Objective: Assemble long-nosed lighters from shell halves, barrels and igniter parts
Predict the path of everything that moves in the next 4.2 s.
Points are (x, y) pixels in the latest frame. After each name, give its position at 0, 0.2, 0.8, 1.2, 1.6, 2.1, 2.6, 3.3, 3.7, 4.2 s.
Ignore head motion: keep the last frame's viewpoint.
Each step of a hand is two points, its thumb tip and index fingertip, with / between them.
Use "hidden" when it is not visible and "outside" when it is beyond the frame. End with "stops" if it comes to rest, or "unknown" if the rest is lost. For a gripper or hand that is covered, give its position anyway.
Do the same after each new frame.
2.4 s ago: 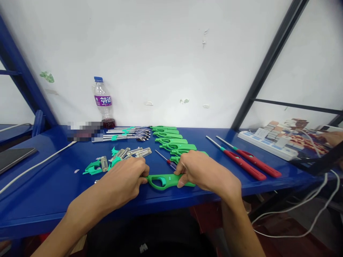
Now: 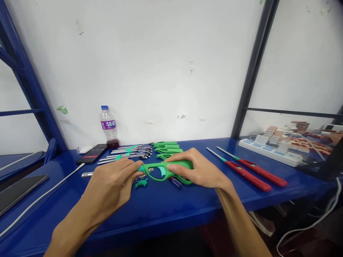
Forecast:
green long-nosed lighter: (150, 170) (150, 168) (152, 160) (171, 144) (171, 145) (162, 147) (138, 162) (136, 164) (137, 171) (136, 197)
small screwdriver with red and purple handle: (174, 181) (174, 181) (174, 181) (174, 181) (174, 181) (174, 181) (174, 181) (174, 181) (174, 181) (168, 175)
left hand: (138, 168)/(144, 167) (138, 166)/(145, 160) (140, 162)/(146, 149) (132, 160)/(137, 155) (134, 159)/(139, 158) (138, 162)/(145, 143) (134, 164)/(141, 156) (133, 166)/(141, 160) (134, 166)/(143, 160) (136, 186)/(143, 194)
right hand: (166, 168)/(162, 171) (169, 165)/(162, 159) (174, 164)/(156, 144) (182, 162)/(178, 148) (181, 163)/(179, 149) (182, 162)/(180, 155) (167, 156)/(160, 156) (161, 168)/(153, 158) (158, 163)/(152, 166) (167, 176)/(170, 174)

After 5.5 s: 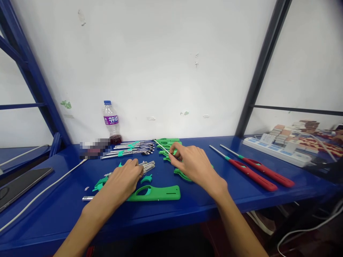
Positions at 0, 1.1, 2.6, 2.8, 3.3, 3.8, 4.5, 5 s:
small screwdriver with red and purple handle: (169, 153) (187, 154) (183, 166) (183, 166) (183, 168) (182, 165) (180, 169) (182, 170)
left hand: (138, 171)/(139, 177) (163, 169)/(166, 163) (179, 185)/(181, 168) (178, 186)/(182, 169) (178, 181)/(183, 180) (177, 182)/(181, 185) (177, 183)/(181, 190) (178, 183)/(183, 187)
right hand: (172, 155)/(172, 156) (186, 135)/(190, 150) (177, 153)/(176, 157) (178, 152)/(177, 157) (178, 153)/(173, 154) (176, 150)/(175, 154) (175, 154)/(175, 165) (177, 151)/(181, 164)

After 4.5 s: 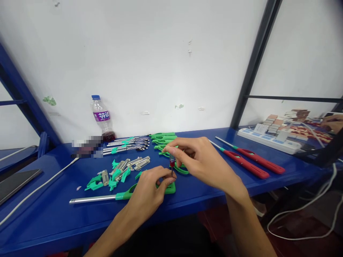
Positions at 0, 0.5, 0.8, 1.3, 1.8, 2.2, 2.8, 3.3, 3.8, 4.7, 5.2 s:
right hand: (167, 149)/(167, 160) (169, 146)/(174, 158) (164, 150)/(183, 156) (164, 150)/(176, 155) (167, 149)/(172, 152) (168, 146)/(170, 153) (166, 152)/(166, 156) (168, 153)/(168, 159) (170, 155)/(173, 157) (172, 149)/(170, 156) (168, 154)/(176, 156)

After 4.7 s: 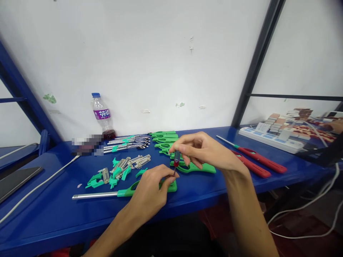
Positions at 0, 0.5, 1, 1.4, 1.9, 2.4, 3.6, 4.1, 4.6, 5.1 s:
green long-nosed lighter: (129, 191) (129, 191) (129, 191) (129, 191) (129, 191) (130, 191) (134, 189) (132, 190) (99, 179) (123, 157)
small screwdriver with red and purple handle: (176, 164) (177, 162) (177, 164) (175, 162) (177, 164) (178, 164) (178, 167) (174, 155) (162, 171) (152, 174)
left hand: (172, 175)/(179, 180) (172, 175)/(179, 180) (172, 175)/(178, 179) (172, 175)/(178, 179) (172, 175)/(179, 180) (171, 175)/(179, 180) (147, 183)/(153, 173) (135, 193)/(142, 183) (120, 177)/(122, 164) (132, 163)/(133, 145)
right hand: (173, 147)/(171, 154) (169, 152)/(177, 154) (169, 152)/(182, 151) (167, 149)/(179, 152) (168, 154)/(182, 154) (168, 152)/(187, 150) (170, 156)/(182, 158) (169, 143)/(176, 146) (161, 165)/(165, 165) (162, 155)/(158, 150)

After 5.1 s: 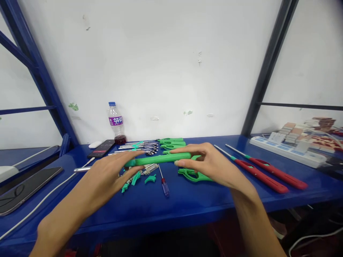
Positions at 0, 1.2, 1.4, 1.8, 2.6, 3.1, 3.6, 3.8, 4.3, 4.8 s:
green long-nosed lighter: (137, 162) (146, 164) (147, 163) (148, 160) (182, 133) (185, 130) (188, 130) (189, 129) (202, 131) (231, 154)
left hand: (145, 168)/(145, 151) (149, 164)/(151, 163) (149, 164)/(153, 159) (141, 160)/(154, 147) (130, 148)/(133, 140) (131, 150)/(136, 148) (133, 151)/(139, 150) (133, 151)/(139, 151) (137, 153)/(143, 153) (142, 157)/(146, 158)
right hand: (173, 163)/(169, 157) (177, 153)/(173, 158) (179, 153)/(175, 158) (189, 139)/(170, 149) (189, 153)/(191, 141) (195, 151)/(203, 139) (195, 147)/(198, 132) (198, 148)/(205, 135) (210, 136)/(207, 139) (225, 155)/(223, 157)

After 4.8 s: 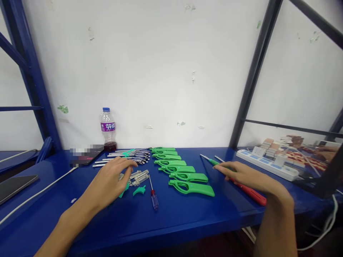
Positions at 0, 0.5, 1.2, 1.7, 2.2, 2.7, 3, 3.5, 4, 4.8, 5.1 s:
green lighter shell half: (192, 188) (192, 188) (186, 190) (181, 186) (179, 193) (173, 185) (170, 186) (170, 186) (170, 186) hidden hidden
green lighter shell half: hidden hidden hidden (179, 197) (179, 197) (179, 197) (178, 197) (176, 203) (178, 196) (176, 187) (178, 184)
metal barrel with teal collar: hidden hidden hidden hidden hidden (115, 162) (115, 162) (115, 162) (119, 161) (119, 155) (123, 153)
left hand: (133, 167)/(137, 168) (139, 173)/(142, 176) (138, 174)/(143, 177) (134, 173)/(141, 175) (140, 176)/(142, 179) (137, 173)/(139, 176) (119, 160)/(123, 159) (120, 165)/(122, 158) (121, 157)/(122, 158) (126, 157)/(132, 152) (119, 159)/(134, 152)
right hand: (215, 167)/(213, 169) (213, 168)/(210, 165) (192, 201)/(182, 186) (184, 193)/(177, 183) (182, 199)/(176, 188) (176, 190)/(174, 186) (184, 203)/(184, 200) (181, 206)/(182, 204) (181, 204)/(177, 197) (192, 190)/(187, 191) (193, 189)/(186, 185)

